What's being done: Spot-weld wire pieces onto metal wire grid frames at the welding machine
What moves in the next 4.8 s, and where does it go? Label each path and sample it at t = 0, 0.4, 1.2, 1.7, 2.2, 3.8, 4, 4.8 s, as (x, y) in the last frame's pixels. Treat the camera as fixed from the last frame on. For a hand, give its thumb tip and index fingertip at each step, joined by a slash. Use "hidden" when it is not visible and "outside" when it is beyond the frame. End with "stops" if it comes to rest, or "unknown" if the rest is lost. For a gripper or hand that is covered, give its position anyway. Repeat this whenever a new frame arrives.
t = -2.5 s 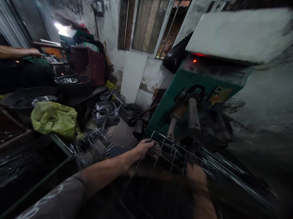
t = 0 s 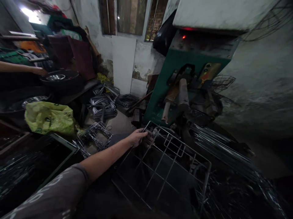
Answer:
rectangular wire grid frame: (161, 167) (159, 168) (161, 163) (162, 156) (164, 152) (166, 150) (165, 149) (164, 152)
left hand: (148, 132)/(150, 134) (149, 133)/(151, 135) (148, 132)/(151, 134) (148, 127)/(150, 128) (149, 125)/(150, 127) stops

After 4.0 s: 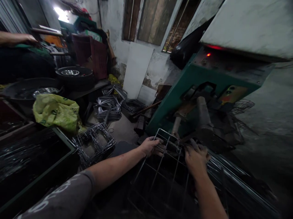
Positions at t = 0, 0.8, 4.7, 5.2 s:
rectangular wire grid frame: (174, 173) (172, 177) (156, 164) (164, 173)
left hand: (161, 140)/(162, 142) (160, 140)/(161, 142) (139, 139)/(145, 141) (142, 140)/(146, 142)
right hand: (187, 148)/(184, 145) (199, 152)/(198, 149) unknown

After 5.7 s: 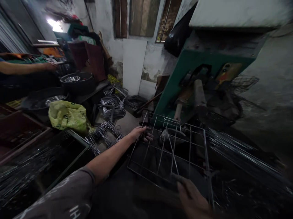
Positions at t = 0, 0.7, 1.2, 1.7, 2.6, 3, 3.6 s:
rectangular wire grid frame: (169, 150) (170, 149) (170, 150) (177, 146) (179, 145) (179, 145) (171, 117)
straight wire rod: (173, 155) (167, 151) (163, 149) (169, 146) (172, 145) (179, 142) (179, 120)
left hand: (147, 127)/(151, 129) (147, 127)/(151, 128) (148, 126)/(151, 129) (154, 122)/(156, 125) (157, 121)/(159, 124) (157, 119)/(158, 122) (152, 107)/(156, 107)

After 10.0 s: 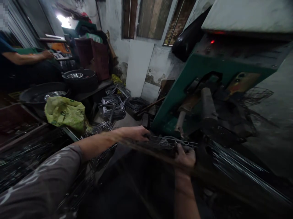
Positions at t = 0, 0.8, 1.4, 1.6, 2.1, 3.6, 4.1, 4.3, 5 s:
rectangular wire grid frame: (169, 143) (171, 141) (176, 142) (177, 144) (177, 142) (170, 138) (178, 144) (177, 145) (183, 146)
left hand: (147, 141)/(149, 140) (150, 139)/(151, 139) (155, 141)/(156, 140) (157, 141)/(157, 140) (157, 140)/(158, 139) (153, 135)/(144, 136) (154, 137)/(149, 136) (153, 138)/(149, 137) (161, 140)/(155, 138)
right hand: (179, 143)/(182, 148) (180, 139)/(184, 143) (184, 146)/(184, 147) (184, 151)/(184, 152) (182, 152)/(182, 154) unknown

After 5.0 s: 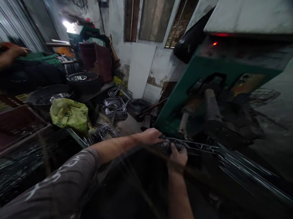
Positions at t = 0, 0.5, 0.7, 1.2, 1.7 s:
rectangular wire grid frame: (188, 148) (189, 146) (190, 146) (196, 145) (195, 146)
left hand: (165, 142)/(159, 140) (168, 141)/(162, 140) (170, 141)/(164, 140) (176, 141)/(169, 141) (178, 141)/(170, 141)
right hand: (172, 143)/(175, 145) (175, 141)/(179, 145) (178, 141)/(182, 145) (184, 141)/(187, 146) (184, 141)/(185, 144)

